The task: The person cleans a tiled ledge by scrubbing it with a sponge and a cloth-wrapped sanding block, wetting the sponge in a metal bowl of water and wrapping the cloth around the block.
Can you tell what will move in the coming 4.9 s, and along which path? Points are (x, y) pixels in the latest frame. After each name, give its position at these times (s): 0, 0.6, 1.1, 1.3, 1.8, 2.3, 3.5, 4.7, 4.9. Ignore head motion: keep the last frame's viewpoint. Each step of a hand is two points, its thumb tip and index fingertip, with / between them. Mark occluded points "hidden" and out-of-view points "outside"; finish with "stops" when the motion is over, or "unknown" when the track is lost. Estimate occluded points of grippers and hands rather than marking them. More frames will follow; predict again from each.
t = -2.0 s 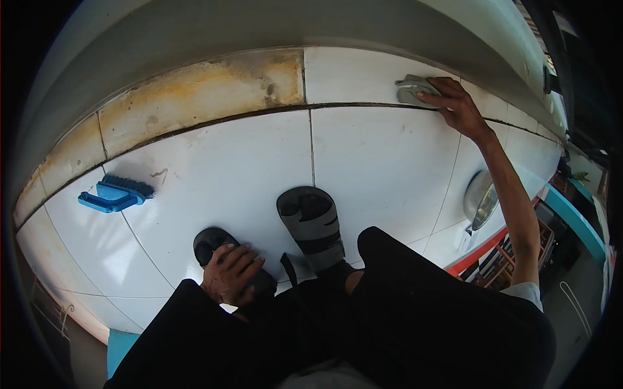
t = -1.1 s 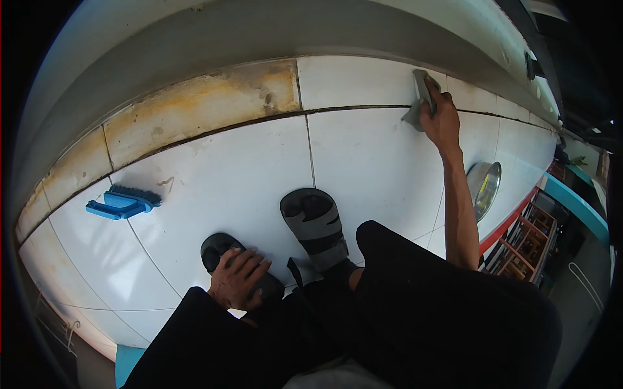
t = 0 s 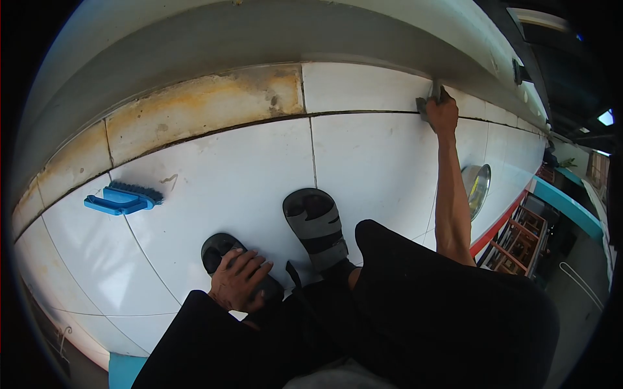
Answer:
grey cloth-wrapped sanding block: (434, 98) (345, 83) (358, 82) (340, 84) (346, 81) (365, 84) (379, 129) (487, 203) (476, 195)
right hand: (432, 98)/(438, 85) (335, 104)/(346, 76) (347, 101)/(362, 74) (335, 104)/(346, 75) (335, 102)/(349, 72) (364, 104)/(367, 76) (378, 146)/(386, 116) (490, 198)/(496, 200) (469, 193)/(477, 194)

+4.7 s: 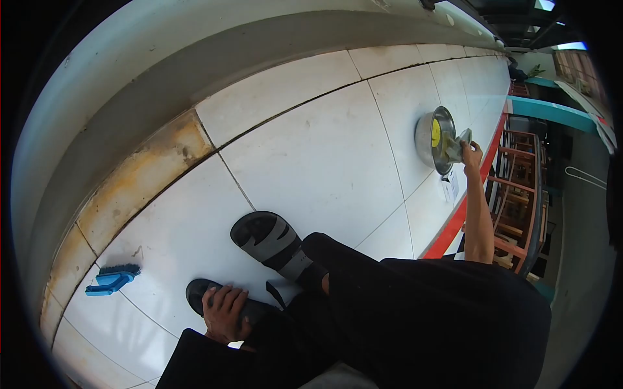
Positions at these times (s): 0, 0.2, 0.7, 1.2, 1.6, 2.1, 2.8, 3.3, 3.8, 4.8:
grey cloth-wrapped sanding block: (458, 145) (443, 142) (420, 156) (362, 174) (381, 161) (384, 166) (368, 154) stops
yellow smiley-face sponge: (436, 132) (436, 132) (436, 132) (436, 132) (436, 132) (436, 132) (343, 155) (405, 128) (393, 57) (363, 61)
round metal bowl: (436, 141) (437, 140) (420, 147) (366, 161) (366, 161) (368, 160) (363, 156) stops
right hand: (460, 138)/(468, 138) (435, 142)/(445, 140) (415, 152)/(415, 153) (368, 166)/(374, 158) (378, 163)/(394, 146) (386, 161)/(388, 149) (341, 162)/(346, 126) (420, 115)/(406, 108) (387, 48)/(392, 48) (359, 46)/(356, 43)

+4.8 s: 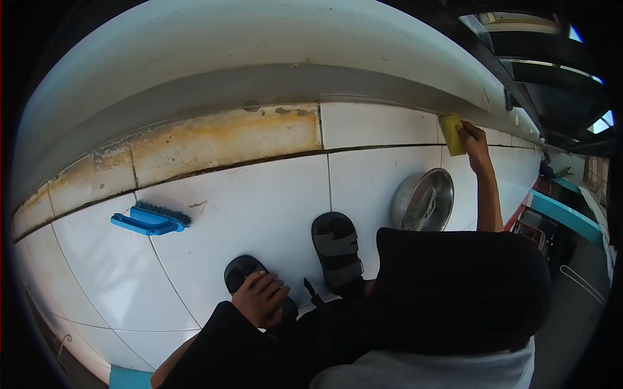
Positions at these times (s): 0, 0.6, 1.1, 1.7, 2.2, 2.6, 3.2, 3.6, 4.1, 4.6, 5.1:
yellow smiley-face sponge: (453, 134) (440, 128) (208, 140) (27, 226) (116, 172) (396, 117) (121, 160) (34, 223) (237, 143) (74, 195) hidden
left hand: (277, 309)/(287, 288) (196, 305)/(169, 291) (97, 298)/(83, 293) (102, 301)/(86, 297) (103, 302)/(85, 298) (104, 299)/(86, 294) (100, 297)/(85, 291) (100, 300)/(86, 294) (104, 299)/(86, 295) stops
right hand: (457, 124)/(453, 119) (438, 127)/(437, 120) (227, 141)/(219, 114) (28, 216)/(29, 213) (157, 151)/(137, 145) (398, 117)/(401, 104) (133, 158)/(134, 153) (42, 209)/(40, 210) (263, 138)/(252, 123) (91, 180)/(85, 180) unknown

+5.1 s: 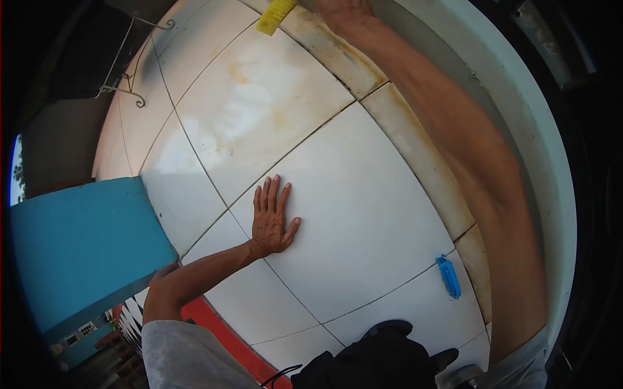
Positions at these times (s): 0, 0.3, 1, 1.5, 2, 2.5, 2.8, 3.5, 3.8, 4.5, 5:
yellow smiley-face sponge: (276, 15) (276, 15) (287, 12) (305, 67) (512, 344) (507, 333) (512, 305) (503, 368) (502, 362) (515, 351) (500, 371)
left hand: (297, 215)/(287, 182) (296, 216)/(284, 183) (308, 229)/(309, 187) (307, 228)/(307, 187) (323, 231)/(326, 198) unknown
right hand: outside/(323, 1) (376, 135)/(364, 125) (285, 26)/(287, 14) (347, 80)/(333, 28) (506, 343)/(522, 340) (497, 329)/(508, 327) (492, 296)/(500, 289) (505, 366)/(507, 366) (504, 357)/(506, 358) (509, 353)/(512, 347) (504, 369)/(507, 369)

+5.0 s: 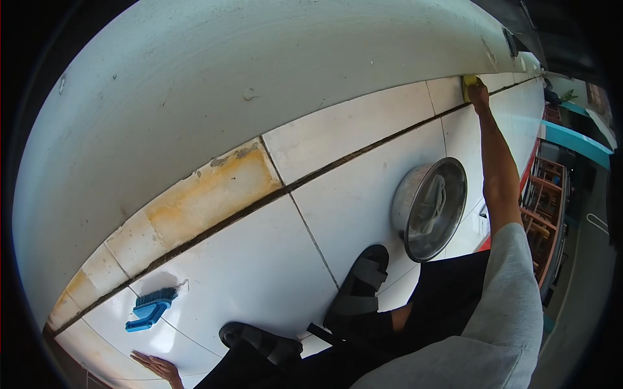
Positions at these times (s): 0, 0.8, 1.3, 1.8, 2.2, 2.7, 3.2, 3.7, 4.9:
yellow smiley-face sponge: (469, 87) (93, 283) (148, 338) (88, 284) (82, 325) (139, 249) hidden (479, 266) (482, 256)
left hand: (150, 352)/(133, 348) (148, 358)/(129, 357) (148, 356)/(129, 356) (147, 355)/(129, 355) (148, 356)/(130, 356) (149, 354)/(132, 352) (151, 352)/(131, 349) (147, 351)/(129, 353) (141, 342)/(126, 347)
right hand: (469, 78)/(471, 72) (99, 278)/(95, 269) (238, 227)/(223, 207) (97, 281)/(92, 273) (83, 326)/(81, 321) (165, 216)/(163, 202) (452, 348)/(425, 303) (480, 217)/(472, 205) (443, 204)/(451, 198)

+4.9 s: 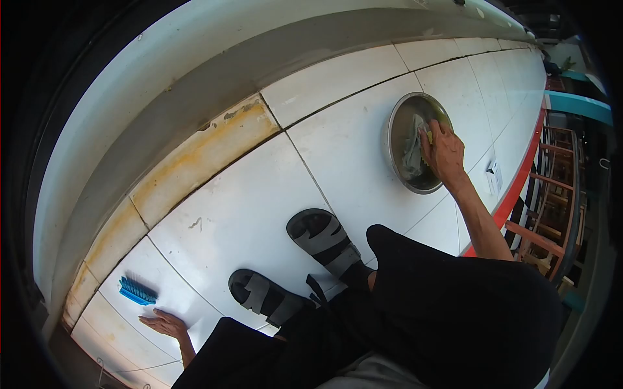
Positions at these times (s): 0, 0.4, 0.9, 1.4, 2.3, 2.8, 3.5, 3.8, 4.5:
grey cloth-wrapped sanding block: (415, 146) (416, 135) (418, 140) (435, 137) (429, 135) (422, 129) (412, 63) (388, 60) (380, 61)
yellow smiley-face sponge: (440, 125) (406, 129) stops
left hand: (154, 307)/(139, 315) (154, 307)/(139, 313) (154, 307)/(140, 314) (155, 308)/(140, 315) (157, 307)/(141, 314) (156, 307)/(141, 314) (134, 295)/(125, 305) (141, 297)/(128, 299) (136, 295)/(127, 300)
right hand: (421, 130)/(429, 125) (409, 143)/(427, 138) (432, 128)/(421, 124) (446, 127)/(428, 116) (439, 124)/(432, 117) (428, 122)/(423, 113) (410, 64)/(416, 52) (381, 56)/(392, 49) (370, 55)/(386, 57)

